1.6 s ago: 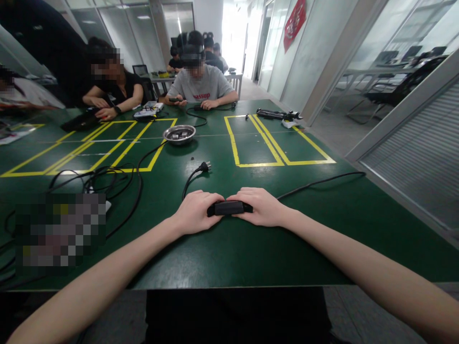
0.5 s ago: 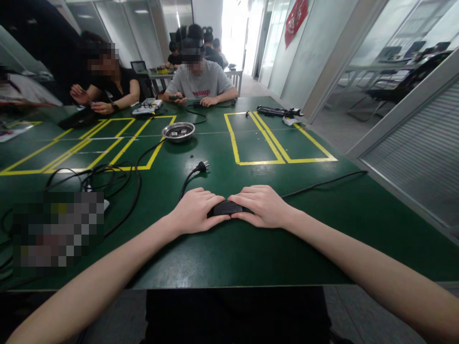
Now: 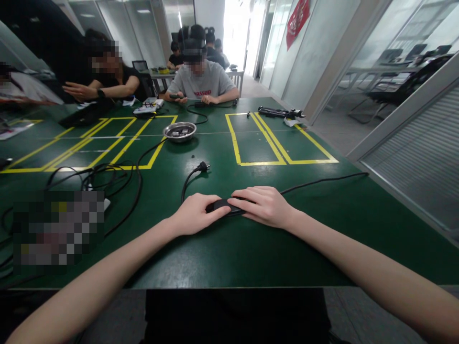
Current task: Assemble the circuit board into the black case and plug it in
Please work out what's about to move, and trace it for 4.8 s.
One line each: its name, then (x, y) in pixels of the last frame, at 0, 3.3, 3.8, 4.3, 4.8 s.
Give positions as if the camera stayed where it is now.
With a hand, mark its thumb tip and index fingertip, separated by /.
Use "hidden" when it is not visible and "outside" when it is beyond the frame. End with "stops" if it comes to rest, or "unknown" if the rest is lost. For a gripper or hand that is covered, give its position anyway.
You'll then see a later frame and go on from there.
deep black case half: (228, 209) hidden (307, 163) stops
shallow black case half: (224, 204) hidden hidden (322, 151) (229, 226)
left hand: (229, 209)/(224, 212) (221, 207)/(226, 199) (220, 209)/(226, 202) stops

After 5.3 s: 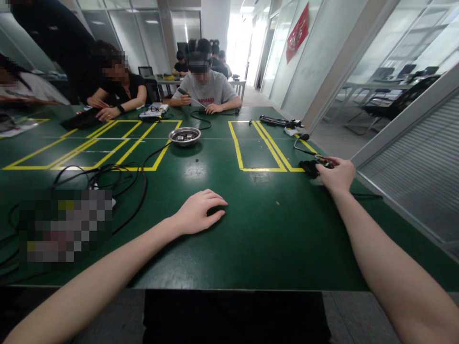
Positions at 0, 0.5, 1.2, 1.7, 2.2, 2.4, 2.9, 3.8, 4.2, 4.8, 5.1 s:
green circuit board with power cord: (326, 163) (308, 167) (231, 226) (230, 213) (229, 214) (229, 213) (228, 210) stops
deep black case half: (309, 170) (299, 170) (220, 219) (231, 193) stops
left hand: (223, 212)/(228, 209) (223, 212)/(228, 210) (232, 244)/(224, 222) (227, 233)/(231, 209) (224, 222)/(228, 210) (226, 218)/(229, 207) (215, 213)/(217, 212) (219, 215)/(221, 207) stops
right hand: (316, 166)/(321, 161) (300, 172)/(304, 167) (238, 235)/(224, 223) (237, 218)/(231, 211) (235, 220)/(229, 212) (233, 218)/(228, 211) (234, 219)/(225, 204) (238, 215)/(234, 205) stops

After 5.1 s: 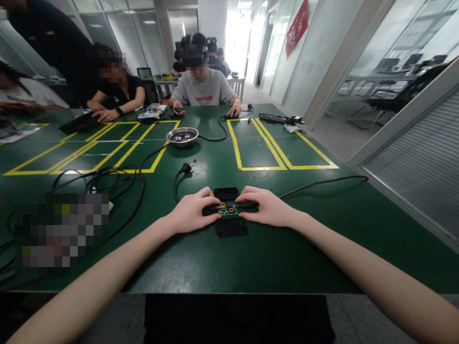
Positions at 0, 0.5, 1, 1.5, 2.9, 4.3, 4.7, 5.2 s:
green circuit board with power cord: (227, 209) (227, 208) (231, 223) (229, 214) stops
deep black case half: (226, 193) (226, 193) (226, 193) (226, 193) (226, 193) (231, 198) (231, 202) (231, 202)
shallow black case half: (231, 228) (231, 228) (231, 228) (229, 220) stops
left hand: (219, 216)/(220, 206) (218, 214)/(219, 207) (215, 227)/(211, 226) (213, 215)/(213, 218) (215, 214)/(211, 219) (215, 208)/(220, 191) (215, 205)/(219, 200) (213, 207)/(218, 200)
right hand: (240, 215)/(234, 207) (241, 209)/(235, 205) (247, 217)/(244, 219) (245, 211)/(241, 213) (242, 208)/(241, 208) (240, 203)/(230, 195) (237, 203)/(230, 200) (238, 203)/(232, 200)

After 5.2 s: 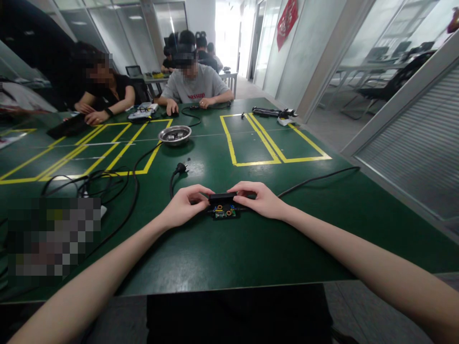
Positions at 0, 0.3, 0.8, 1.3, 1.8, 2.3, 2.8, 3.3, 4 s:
deep black case half: (222, 199) (222, 200) (225, 207) (226, 208) (226, 208) (226, 209) (224, 209) (223, 213) (225, 208)
shallow black case half: (225, 217) (225, 217) (225, 217) (226, 215) (226, 215) (226, 215) (224, 215) (217, 206) (225, 203)
left hand: (209, 205)/(214, 198) (207, 201)/(213, 200) (215, 225)/(218, 205) (216, 217)/(220, 204) (218, 215)/(220, 206) (223, 218)/(222, 207) (227, 218)/(219, 208) (225, 207)/(217, 217) (223, 212)/(218, 205)
right hand: (233, 199)/(227, 197) (234, 200)/(228, 198) (237, 215)/(230, 206) (236, 218)/(223, 204) (233, 213)/(222, 206) (227, 217)/(224, 207) (227, 217)/(225, 206) (233, 212)/(221, 204) (227, 214)/(226, 203)

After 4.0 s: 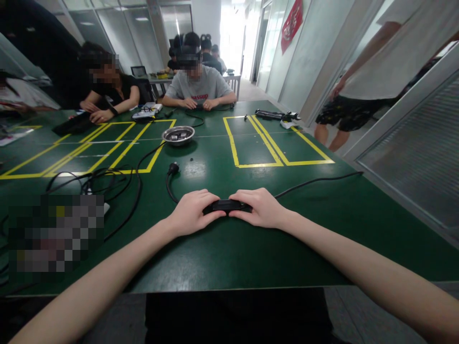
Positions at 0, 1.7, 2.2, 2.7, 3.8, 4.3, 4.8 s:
green circuit board with power cord: (226, 212) (226, 212) (226, 212) (226, 212) hidden (235, 208) (230, 210)
deep black case half: (227, 209) (302, 160) (302, 162) (303, 163) hidden (231, 200) (227, 195)
shallow black case half: (227, 204) (302, 155) (309, 153) (316, 151) hidden (231, 221) (231, 225)
right hand: (228, 215)/(227, 204) (296, 162)/(302, 154) unknown

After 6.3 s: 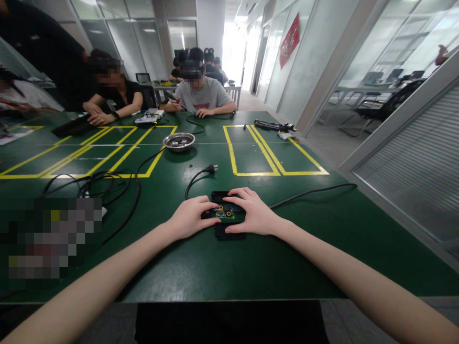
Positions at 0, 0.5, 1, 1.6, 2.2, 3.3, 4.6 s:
green circuit board with power cord: (225, 213) (225, 212) (225, 213) (224, 213) (228, 228) (224, 224) (226, 222)
left hand: (217, 220)/(217, 209) (219, 218)/(218, 211) (219, 218)/(217, 210) (219, 219)/(218, 210) (218, 236)/(219, 229) (211, 227)/(211, 222) (212, 223)/(210, 228)
right hand: (224, 232)/(220, 202) (223, 233)/(220, 204) (222, 229)/(219, 200) (225, 216)/(224, 197) (238, 223)/(242, 227) (233, 224)/(234, 222) (241, 212)/(240, 214)

